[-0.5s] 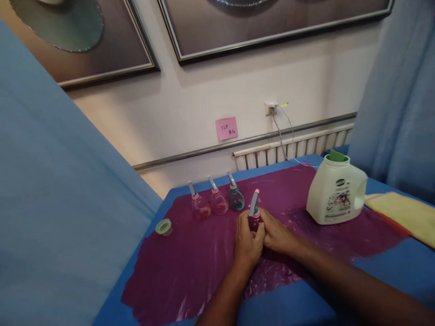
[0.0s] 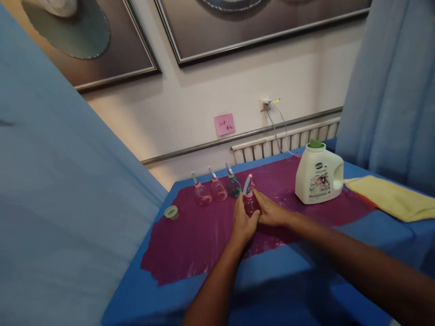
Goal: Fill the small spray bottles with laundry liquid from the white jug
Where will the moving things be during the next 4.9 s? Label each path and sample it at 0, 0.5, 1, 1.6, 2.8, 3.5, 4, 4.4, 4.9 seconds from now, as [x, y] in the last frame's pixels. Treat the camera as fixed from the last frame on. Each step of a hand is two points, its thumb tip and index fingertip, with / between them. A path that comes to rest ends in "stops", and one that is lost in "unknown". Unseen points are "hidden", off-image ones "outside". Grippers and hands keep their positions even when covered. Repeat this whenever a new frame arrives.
pink and grey spray head with tube: [247, 185] [247, 185] [247, 185] [247, 185] [246, 188] [249, 191] [249, 176] [196, 204] [179, 248]
left hand: [256, 212]/[244, 193] [243, 212]/[240, 209] [234, 200]/[239, 222] [236, 199]/[245, 224] [262, 212]/[250, 196] [268, 213]/[254, 195] [268, 216]/[255, 197] unknown
right hand: [252, 216]/[247, 190] [263, 207]/[259, 192] [261, 195]/[270, 210] [265, 190]/[273, 212] [248, 199]/[249, 185] [249, 197]/[255, 179] [247, 184]/[254, 155] [203, 207]/[199, 202] [186, 241]/[184, 244]

